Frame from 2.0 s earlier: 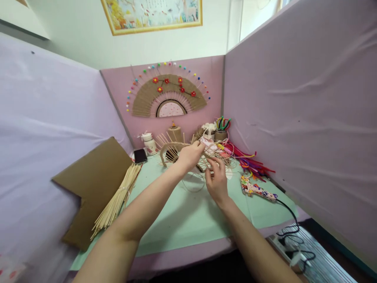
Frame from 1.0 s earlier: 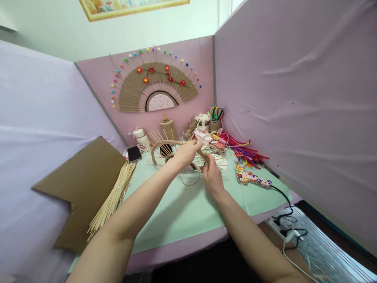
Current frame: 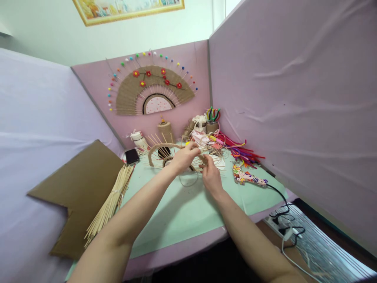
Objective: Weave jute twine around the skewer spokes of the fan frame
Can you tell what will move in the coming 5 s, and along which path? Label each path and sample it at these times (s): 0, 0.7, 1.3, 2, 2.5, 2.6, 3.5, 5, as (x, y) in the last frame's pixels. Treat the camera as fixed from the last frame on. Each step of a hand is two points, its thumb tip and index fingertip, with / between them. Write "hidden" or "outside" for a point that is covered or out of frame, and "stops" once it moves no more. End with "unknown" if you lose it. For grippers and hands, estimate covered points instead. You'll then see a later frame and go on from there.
semicircular fan frame with bare skewer spokes: (172, 156) (173, 152) (173, 151) (187, 162) (180, 158) (179, 157) (179, 159) (181, 161)
long strand of jute twine: (190, 176) (192, 176) (197, 169) (198, 156) (195, 145) (196, 143) (184, 148) (189, 149)
left hand: (198, 152)/(199, 152) (203, 152)/(204, 152) (210, 141)/(215, 143) (194, 143)/(200, 140) (192, 134)/(194, 136) (192, 135)/(193, 135) (180, 146)/(182, 144) (184, 143)/(184, 146)

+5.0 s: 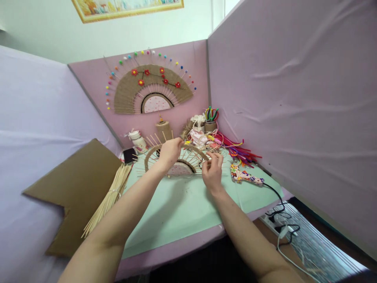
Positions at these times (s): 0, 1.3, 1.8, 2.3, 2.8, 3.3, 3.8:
semicircular fan frame with bare skewer spokes: (179, 160) (179, 159) (177, 159) (176, 159) (173, 158) stops
long strand of jute twine: (187, 148) (184, 149) (178, 149) (176, 149) (169, 147) (165, 141) (164, 139)
left hand: (182, 142)/(182, 145) (180, 146)/(181, 146) (176, 143)/(174, 133) (175, 144)/(172, 130) (172, 145)/(171, 129) (170, 135)/(175, 131) (166, 131)/(172, 129)
right hand: (207, 162)/(206, 151) (194, 159)/(194, 144) (192, 161)/(191, 146) (187, 157)/(187, 142) (184, 155)/(183, 145) stops

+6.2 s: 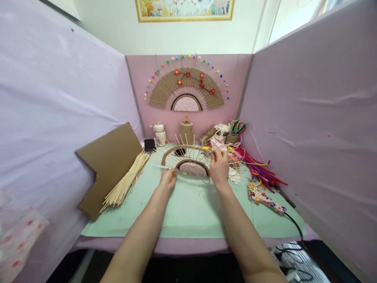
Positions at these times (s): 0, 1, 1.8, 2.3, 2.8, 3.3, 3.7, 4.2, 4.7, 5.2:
semicircular fan frame with bare skewer spokes: (190, 159) (173, 144) (172, 146) (172, 149) (163, 147) (163, 151) (168, 156) (166, 156) (162, 150) (160, 150)
long strand of jute twine: (233, 169) (233, 169) (217, 164) (208, 163) (180, 156) (187, 161) (206, 150) (202, 147) (187, 157) (175, 154)
left hand: (178, 169)/(173, 166) (168, 161)/(169, 156) (165, 162)/(167, 157) (169, 164)/(169, 158) (164, 163)/(164, 156) (166, 164)/(163, 155) (170, 166)/(168, 156) (171, 166)/(169, 156) (166, 163)/(165, 158) (165, 163)/(163, 157)
right hand: (213, 153)/(210, 152) (193, 157)/(198, 147) (205, 160)/(217, 145) (198, 158)/(203, 149) (184, 147)/(183, 148) (194, 144)/(190, 143) (208, 125)/(206, 127) (204, 130)/(198, 129) (174, 166)/(168, 159) (180, 159)/(180, 156)

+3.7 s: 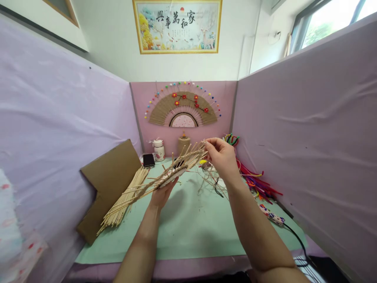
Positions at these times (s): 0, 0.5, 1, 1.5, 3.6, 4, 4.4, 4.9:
semicircular fan frame with bare skewer spokes: (169, 171) (167, 171) (163, 165) (162, 166) hidden hidden (162, 158) (166, 159)
long strand of jute twine: (205, 165) (202, 163) (190, 172) (183, 169) (193, 194) (193, 196) (205, 181) (195, 199)
right hand: (205, 142)/(203, 144) (201, 147)/(197, 146) (176, 180)/(170, 174) (182, 173)/(181, 170) (157, 197)/(151, 194) (167, 204)/(163, 204) (210, 185)/(211, 186) (195, 205)/(195, 194)

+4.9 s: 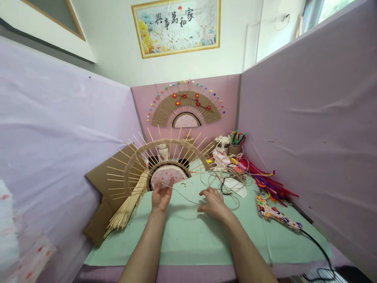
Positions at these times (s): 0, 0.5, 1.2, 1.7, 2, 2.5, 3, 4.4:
semicircular fan frame with bare skewer spokes: (168, 161) (169, 162) (170, 162) (168, 163) (168, 163) (168, 164) (166, 165) (172, 177)
long strand of jute twine: (197, 203) (192, 207) (188, 208) (188, 211) (188, 211) (188, 212) (181, 210) (189, 184)
left hand: (159, 182)/(157, 177) (161, 182)/(158, 179) (163, 182)/(160, 179) (165, 182)/(163, 180) (166, 182)/(163, 180) (167, 181)/(164, 181) (167, 181)/(169, 176) (174, 182)/(172, 174)
right hand: (199, 208)/(200, 196) (196, 213)/(197, 199) (194, 208)/(194, 199) (193, 206)/(194, 200) (193, 205)/(194, 199) (193, 204)/(194, 200) (175, 188)/(174, 182) (181, 148)/(179, 151)

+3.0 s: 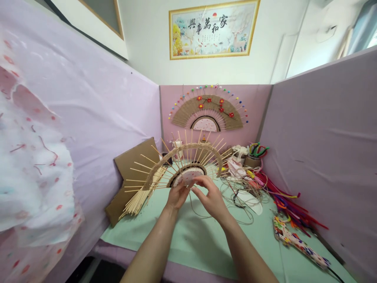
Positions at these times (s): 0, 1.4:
semicircular fan frame with bare skewer spokes: (185, 164) (189, 176)
long strand of jute twine: (197, 211) (218, 185)
right hand: (194, 187)/(193, 181) (214, 149)/(211, 152)

